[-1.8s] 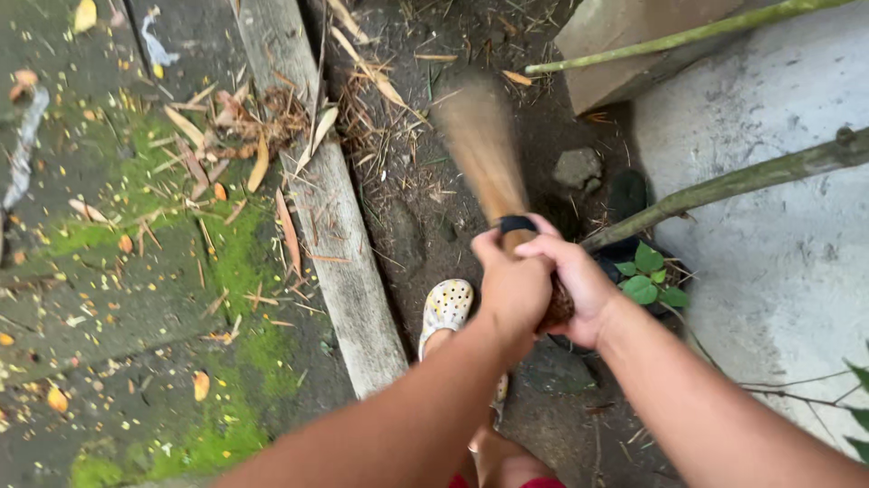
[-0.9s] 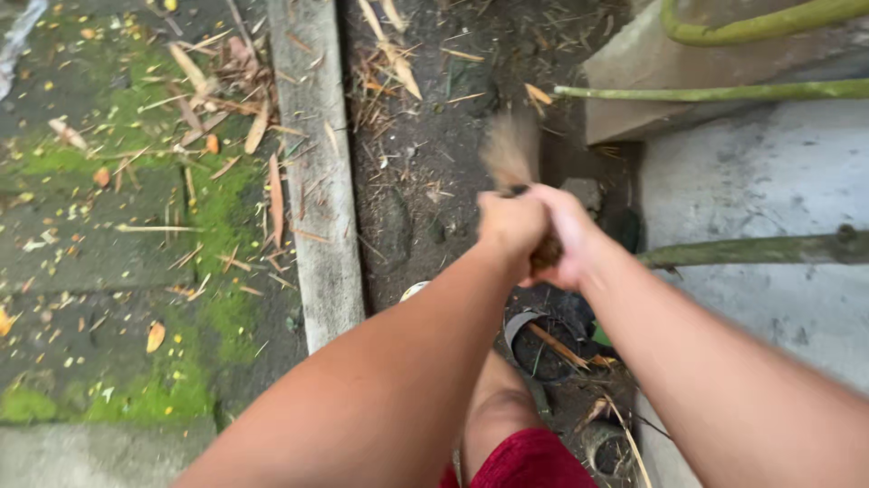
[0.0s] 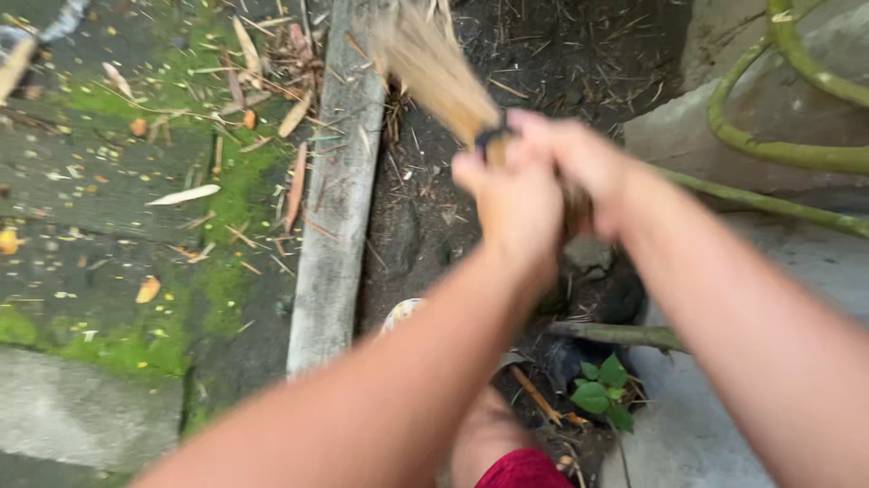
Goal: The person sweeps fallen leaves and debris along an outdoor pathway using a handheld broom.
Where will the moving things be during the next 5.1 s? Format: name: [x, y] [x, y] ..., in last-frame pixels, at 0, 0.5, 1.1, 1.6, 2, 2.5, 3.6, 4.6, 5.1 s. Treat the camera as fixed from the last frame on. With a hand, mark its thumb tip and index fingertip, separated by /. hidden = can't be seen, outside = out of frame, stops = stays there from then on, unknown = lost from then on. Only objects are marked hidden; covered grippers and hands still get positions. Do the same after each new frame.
stick broom with black band: [478, 125] [431, 215] [402, 219] [397, 227] [462, 100] [377, 254] [438, 241] [336, 254] [138, 192]
left hand: [532, 143]/[484, 146] [458, 222]/[445, 242] [450, 278]/[420, 262] [437, 279]/[392, 254] [487, 106]/[467, 112] [435, 311]/[389, 291] [455, 291]/[417, 263] [338, 298]/[318, 269] [150, 266]/[151, 215]
right hand: [515, 140]/[485, 130] [446, 236]/[443, 239] [426, 265]/[421, 264] [435, 288]/[429, 244] [473, 90]/[457, 120] [421, 317]/[413, 278] [448, 297]/[449, 247] [309, 300]/[308, 292] [114, 246]/[131, 225]

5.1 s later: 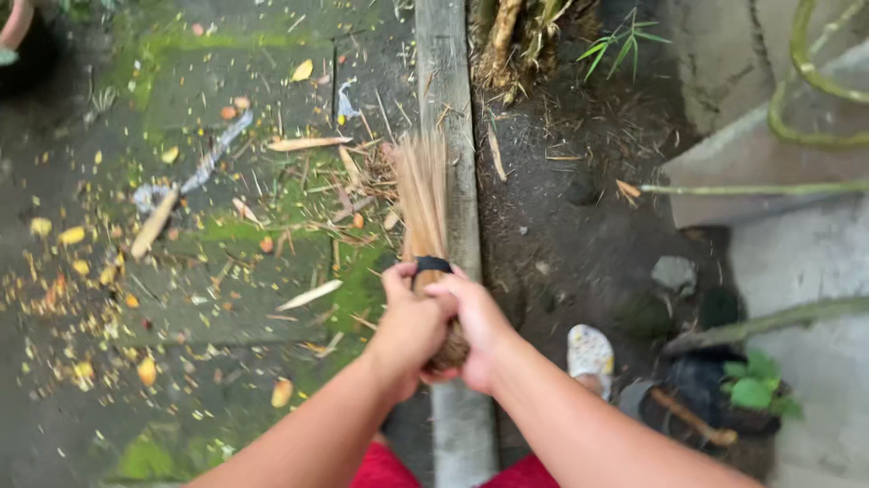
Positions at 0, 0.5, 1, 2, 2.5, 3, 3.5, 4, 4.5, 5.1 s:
stick broom with black band: [429, 247] [357, 261] [351, 242] [396, 133] [364, 69] [310, 87] [236, 322] [241, 391] [225, 381] [120, 308]
left hand: [448, 299]/[416, 270] [370, 304]/[359, 277] [368, 274]/[356, 255] [399, 154]/[392, 152] [395, 99]/[372, 96] [338, 118]/[328, 108] [190, 366]/[237, 335] [278, 376]/[270, 393] [206, 385]/[231, 361] [124, 334]/[147, 292]
right hand: [434, 284]/[424, 273] [349, 289]/[320, 301] [345, 262]/[325, 277] [377, 138]/[362, 162] [380, 94]/[377, 90] [323, 108]/[328, 107] [209, 339]/[234, 331] [237, 369]/[197, 378] [193, 374]/[199, 364] [46, 318]/[92, 320]

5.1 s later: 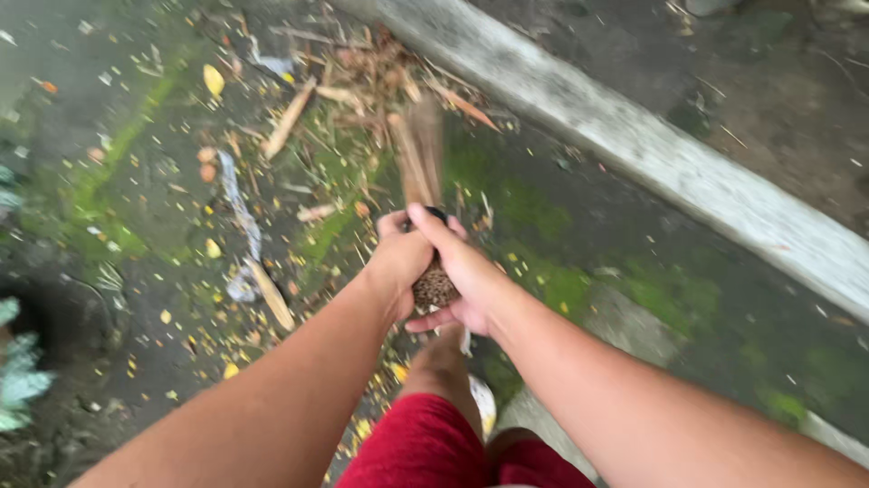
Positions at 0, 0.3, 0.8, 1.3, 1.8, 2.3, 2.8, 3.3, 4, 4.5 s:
stick broom with black band: [426, 201] [594, 378] [370, 263] [315, 301] [344, 479] [345, 439] [227, 485] outside outside outside
left hand: [447, 221]/[407, 213] [574, 381]/[573, 380] [404, 307]/[376, 285] [342, 345]/[334, 312] [367, 430]/[366, 403] [347, 479]/[346, 442] outside outside outside outside
right hand: [419, 211]/[423, 224] [582, 381]/[550, 396] [393, 313]/[398, 281] [323, 333]/[313, 346] [358, 434]/[317, 449] outside/[317, 466] outside outside outside outside

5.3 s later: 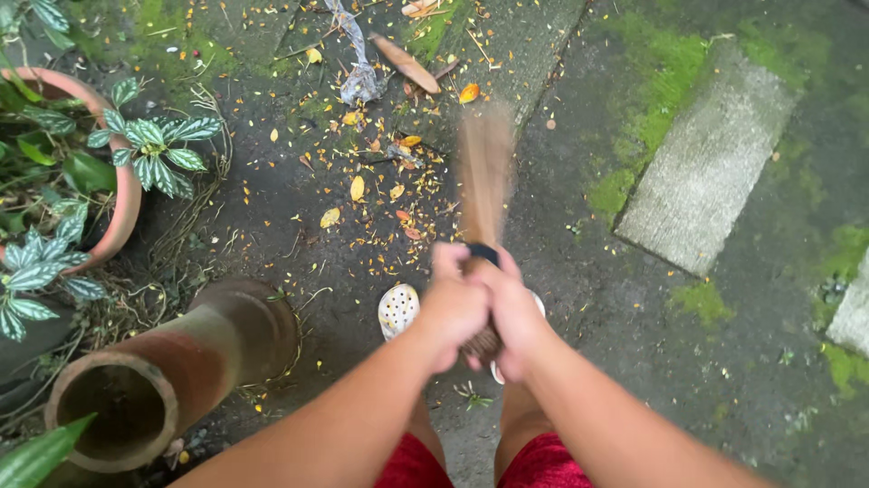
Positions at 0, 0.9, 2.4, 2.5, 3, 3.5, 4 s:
stick broom with black band: [483, 230] [431, 337] [315, 64] [344, 162] [328, 110] [350, 128] [318, 93]
left hand: [477, 291]/[463, 263] [447, 291]/[436, 275] [353, 51]/[327, 82] [380, 127]/[365, 167] [377, 99]/[347, 111] [372, 146]/[365, 156] [329, 120]/[348, 126]
right hand: [471, 268]/[470, 244] [434, 282]/[396, 300] [348, 67]/[339, 73] [363, 145]/[376, 173] [354, 115]/[336, 119] [358, 143]/[356, 144] [298, 114]/[320, 122]

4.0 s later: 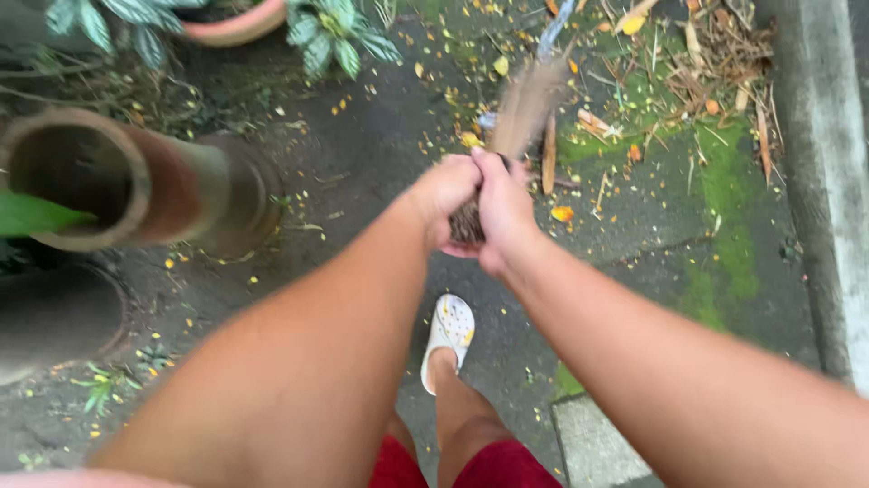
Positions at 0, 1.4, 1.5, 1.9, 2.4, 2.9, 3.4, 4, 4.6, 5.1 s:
stick broom with black band: [505, 146] [599, 112] [582, 115] [550, 185] [528, 183] [448, 144] outside [422, 0] [559, 121] outside
crumpled grey plastic strip: [550, 38] [544, 74] [565, 49] [572, 33] stops
left hand: [491, 170]/[493, 181] [624, 135]/[583, 138] [623, 142]/[580, 140] [612, 156]/[622, 171] [587, 162]/[591, 171] [496, 144]/[466, 141] outside [473, 1]/[434, 25] [553, 131]/[534, 132] [535, 14]/outside
right hand: [481, 151]/[483, 164] [598, 129]/[578, 145] [605, 114]/[577, 134] [584, 171]/[554, 206] [562, 169]/[544, 195] [478, 138]/[457, 155] outside [454, 5]/[443, 10] [548, 109]/[537, 130] outside

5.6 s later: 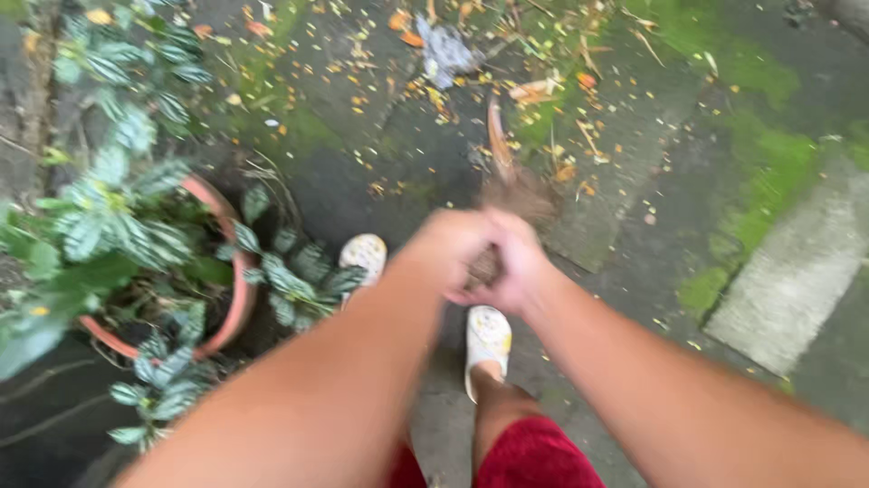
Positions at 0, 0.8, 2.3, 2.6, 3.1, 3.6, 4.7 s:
stick broom with black band: [500, 228] [248, 75] [473, 58] [509, 112] outside [350, 27] [640, 78]
long brown dry leaf: [498, 138] outside stops
left hand: [507, 237]/[491, 221] [275, 78]/[293, 95] [502, 96]/[470, 93] [482, 170]/[476, 145] [428, 39]/[393, 5] [346, 61]/[332, 59] [616, 112]/[598, 99]
right hand: [492, 218]/[466, 230] [229, 47]/[215, 81] [492, 76]/[473, 73] [496, 112]/[496, 107] [411, 9]/[416, 1] [335, 41]/[338, 57] [612, 80]/[617, 70]

